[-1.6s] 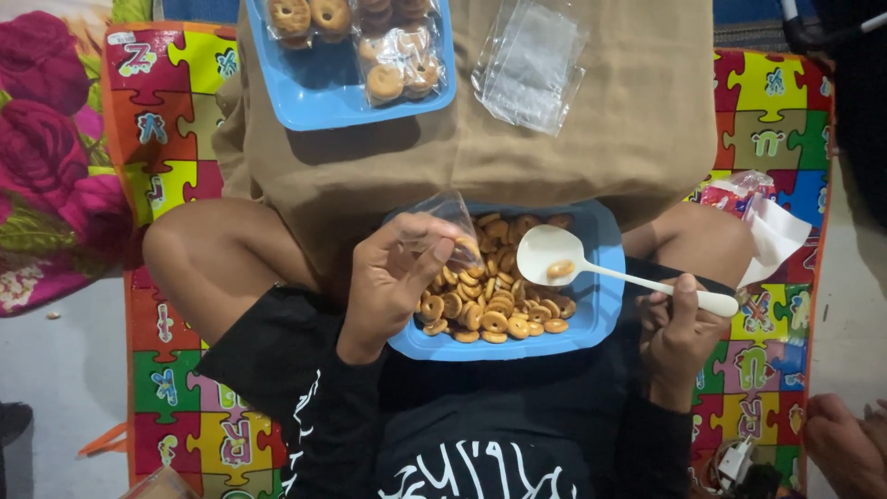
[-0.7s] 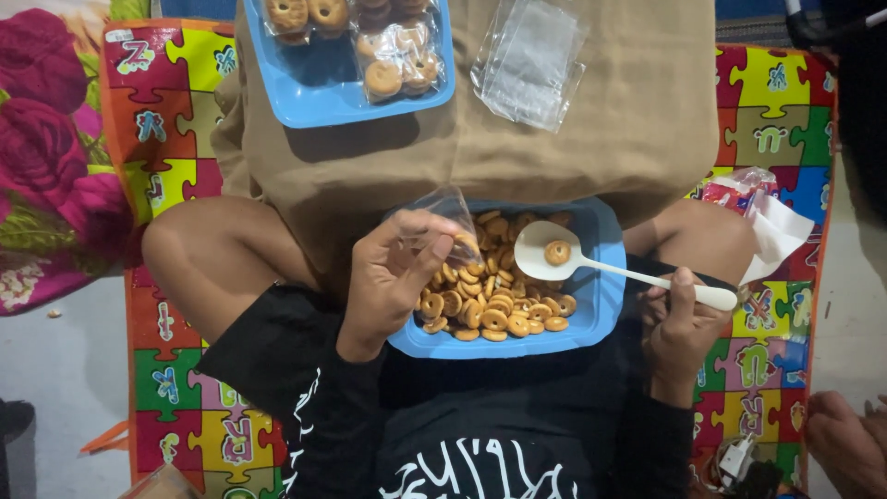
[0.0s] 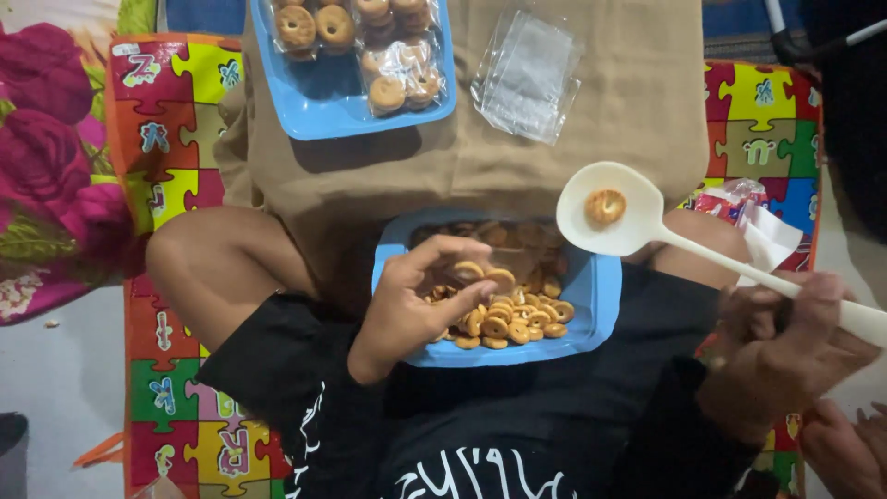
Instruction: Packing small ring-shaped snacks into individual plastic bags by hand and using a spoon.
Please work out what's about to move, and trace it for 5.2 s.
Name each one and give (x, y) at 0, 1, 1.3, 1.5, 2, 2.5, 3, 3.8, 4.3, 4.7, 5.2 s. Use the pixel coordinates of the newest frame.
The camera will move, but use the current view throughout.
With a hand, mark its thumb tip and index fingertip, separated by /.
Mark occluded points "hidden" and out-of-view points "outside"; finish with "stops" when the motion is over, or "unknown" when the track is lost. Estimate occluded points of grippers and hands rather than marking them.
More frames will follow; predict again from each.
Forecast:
white plastic spoon: (700, 251) (609, 275) (582, 278) (579, 274) (578, 277) (585, 280) (592, 283) (598, 283) (600, 280) (641, 270) (631, 251)
small clear plastic bag: (485, 268) (426, 244) (432, 237) (436, 236) (440, 243) (441, 242) (441, 242) (444, 241) (444, 241) (477, 251) (497, 271)
golden ring-shaped snack: hidden hidden hidden hidden (513, 279) (504, 274) (520, 279) (530, 275) (523, 265) (554, 240) (520, 240)
golden ring-shaped snack: hidden hidden hidden hidden hidden (508, 257) (525, 268) (530, 252) hidden hidden hidden
left hand: (490, 293)/(486, 256) (441, 271)/(438, 257) (445, 255)/(450, 242) (445, 254)/(452, 240) (448, 259)/(456, 243) (453, 265)/(458, 246) (448, 260)/(455, 244) (452, 269)/(459, 247) (452, 266)/(459, 245) (476, 278)/(479, 256) (495, 300)/(494, 286)
right hand: (820, 277)/(792, 292) (675, 281)/(654, 288) (637, 274)/(621, 296) (630, 271)/(611, 295) (632, 267)/(613, 296) (658, 267)/(632, 291) (662, 275)/(646, 289) (667, 282)/(650, 293) (669, 279)/(650, 299) (724, 275)/(705, 287) (733, 267)/(687, 288)

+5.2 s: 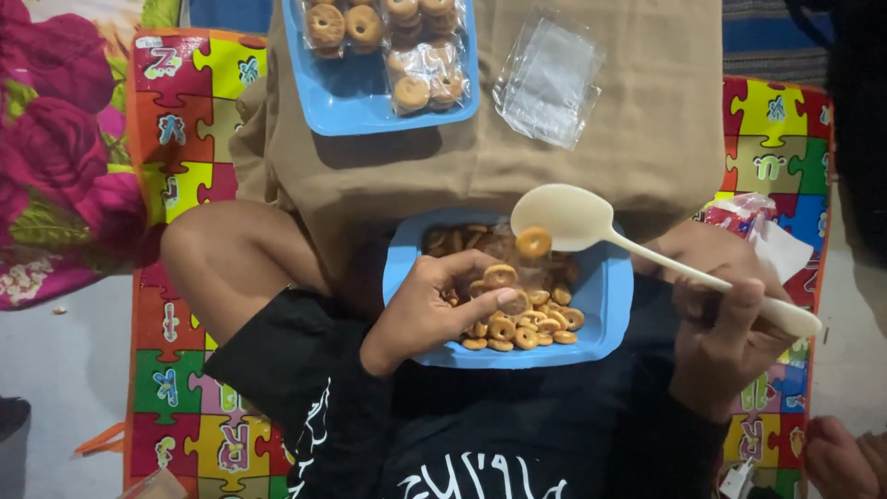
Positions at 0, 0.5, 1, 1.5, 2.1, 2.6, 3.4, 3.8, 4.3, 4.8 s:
white plastic spoon: (649, 255) (680, 268) (667, 265) (657, 289) (617, 282) (637, 308) stops
small clear plastic bag: (510, 272) (507, 273) (482, 278) (476, 243) (478, 243) (516, 244) (585, 241) (583, 246) (568, 251) (565, 247)
golden ring-shaped snack: (534, 243) (519, 265) (503, 257) (485, 249) (489, 247) hidden hidden hidden hidden hidden
left hand: (507, 300)/(506, 287) (506, 298)/(507, 276) (493, 281)/(502, 265) (470, 258)/(476, 220) (471, 261)/(484, 237) (506, 262)/(508, 229) (575, 252)/(555, 232) (571, 252)/(569, 235) (549, 240)/(561, 222) (542, 244)/(557, 207)
right hand: (748, 275)/(700, 295) (725, 274)/(774, 288) (749, 293)/(726, 301) (704, 293)/(689, 309) (658, 273)/(659, 289) (697, 361)/(720, 299) (607, 244)/(611, 212) (601, 251)/(601, 220) (593, 251)/(589, 222) (605, 239)/(591, 216)

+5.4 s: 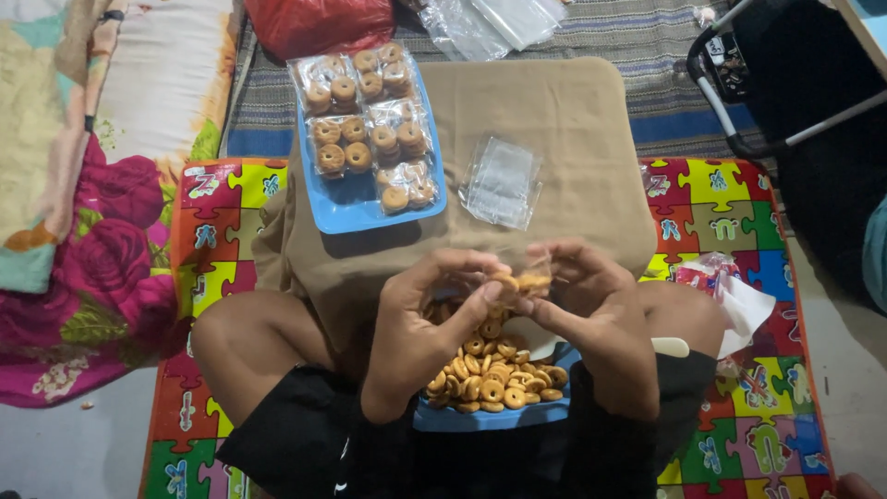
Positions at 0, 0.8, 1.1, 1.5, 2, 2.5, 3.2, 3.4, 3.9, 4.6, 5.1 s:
small clear plastic bag: (520, 281) (512, 295) (510, 297) (520, 317) (526, 334) (540, 368) (535, 356) (539, 347) (529, 334) (520, 333) (521, 328)
left hand: (501, 300)/(499, 265) (496, 294)/(499, 274) (484, 290)/(498, 270) (485, 313)/(498, 292) (479, 349)/(500, 318) (496, 385)/(505, 371) (478, 378)/(502, 364) (510, 379)/(507, 348) (515, 366)/(503, 277) (517, 352)/(480, 355) (509, 347)/(476, 357)
right hand: (525, 314)/(531, 252) (530, 292)/(526, 270) (543, 289)/(536, 269) (554, 306)/(543, 291) (573, 337)/(559, 316) (581, 379)/(570, 374) (596, 377)/(565, 365) (553, 365)/(566, 348) (549, 351)/(558, 309) (534, 353)/(527, 342) (550, 343)/(540, 338)

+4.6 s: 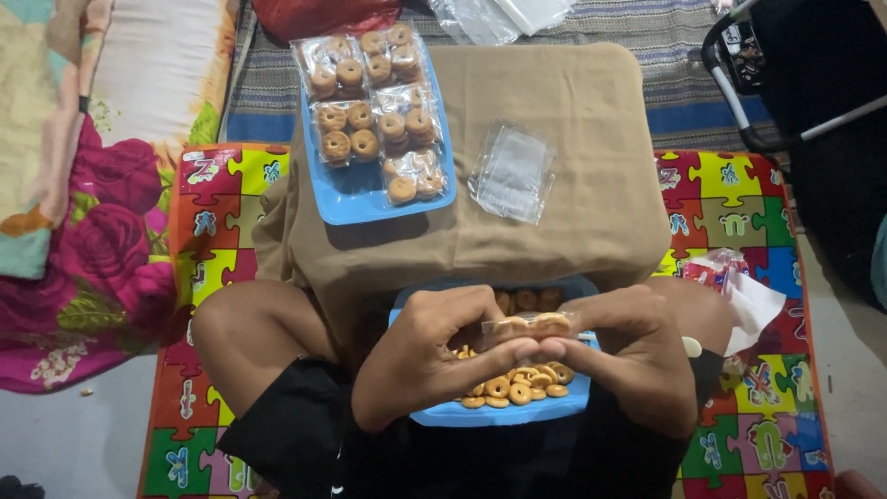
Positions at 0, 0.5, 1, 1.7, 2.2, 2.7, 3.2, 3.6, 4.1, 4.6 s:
small clear plastic bag: (532, 331) (534, 326) (537, 332) (513, 336) (522, 334) (513, 318) (515, 299) (388, 209) (352, 187) (349, 176)
left hand: (530, 352)/(491, 354) (521, 346)/(487, 355) (503, 346)/(491, 355) (521, 360)/(495, 360) (497, 360)/(505, 355) (467, 342)/(493, 335) (497, 317)/(488, 315) (383, 228)/(385, 229) (335, 191)/(308, 169) (382, 206)/(369, 187)
right hand: (545, 352)/(538, 340) (562, 343)/(552, 336) (577, 333)/(562, 338) (555, 343)/(542, 339) (567, 336)/(555, 341) (556, 310)/(543, 320) (554, 293)/(537, 300) (529, 268)/(510, 221) (527, 263)/(501, 246) (528, 262)/(499, 247)

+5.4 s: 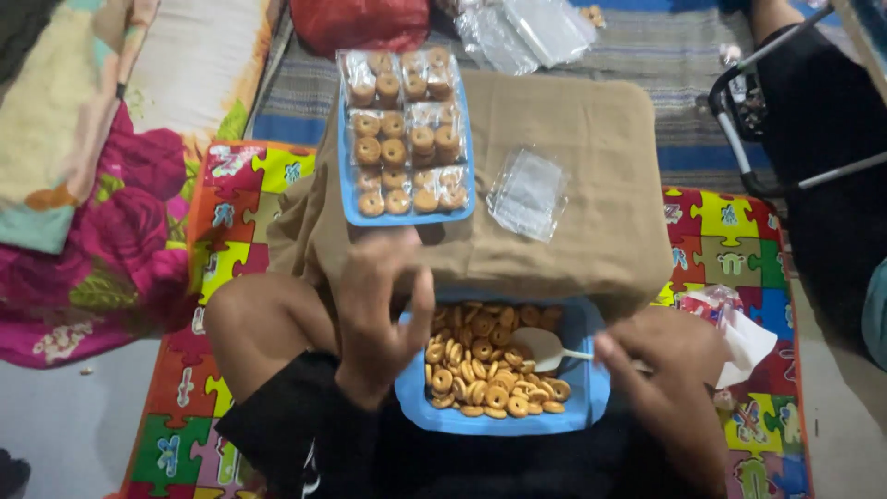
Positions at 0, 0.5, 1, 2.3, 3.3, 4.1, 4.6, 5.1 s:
white plastic spoon: (585, 356) (585, 356) (643, 374) (644, 362) (651, 369) (655, 371) (637, 362) (637, 362)
stack of empty clear plastic bags: (528, 194) (528, 194) (528, 194) (552, 198) (571, 231) (569, 273) (556, 264) (576, 227)
left hand: (426, 271)/(418, 237) (387, 315)/(396, 305) (413, 327)/(415, 345) (531, 178)/(533, 163) (567, 262)/(575, 252) (560, 265)/(553, 204) (552, 259)/(552, 253) (571, 247)/(573, 232)
right hand: (600, 341)/(608, 372) (623, 366)/(619, 397) (639, 355)/(622, 376) (727, 367)/(663, 342) (724, 365)/(662, 343) (722, 368)/(663, 348) (718, 362)/(664, 343) (712, 361)/(659, 346)

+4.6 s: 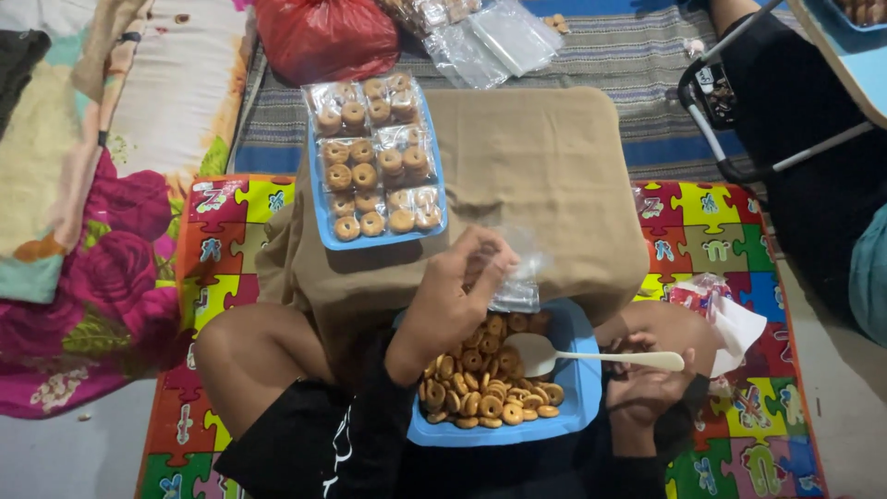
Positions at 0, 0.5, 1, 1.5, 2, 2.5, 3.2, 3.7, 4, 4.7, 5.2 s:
white plastic spoon: (585, 356) (587, 360) (583, 359) (589, 373) (588, 370) (590, 369) (603, 351) (589, 358) (590, 360) (641, 342) (587, 324)
small clear plastic bag: hidden hidden (477, 291) (493, 322) (480, 331) (485, 342) (490, 341) (479, 345) (472, 345) (478, 345) (480, 361)
stack of empty clear plastic bags: (513, 270) (524, 235) (513, 232) stops
golden ring-shaped snack: hidden hidden hidden hidden hidden hidden hidden hidden (519, 370) (546, 341) (506, 335)
left hand: (509, 266)/(508, 260) (523, 252)/(523, 239) (495, 277)/(491, 277) (478, 333)/(482, 332) (475, 343)/(475, 341) (460, 372)/(491, 356) (487, 363)/(435, 275) (483, 366)/(483, 359) (470, 360)/(471, 344) (479, 371)/(467, 321) (485, 388)/(475, 315)
right hand: (696, 353)/(643, 339) (692, 352)/(640, 342) (679, 357)/(629, 341) (688, 387)/(613, 353) (710, 394)/(626, 364) (629, 377)/(607, 369) (633, 354)/(634, 355) (620, 354)/(615, 358) (622, 351)/(614, 356) (695, 332)/(679, 347) (633, 313)/(624, 319)

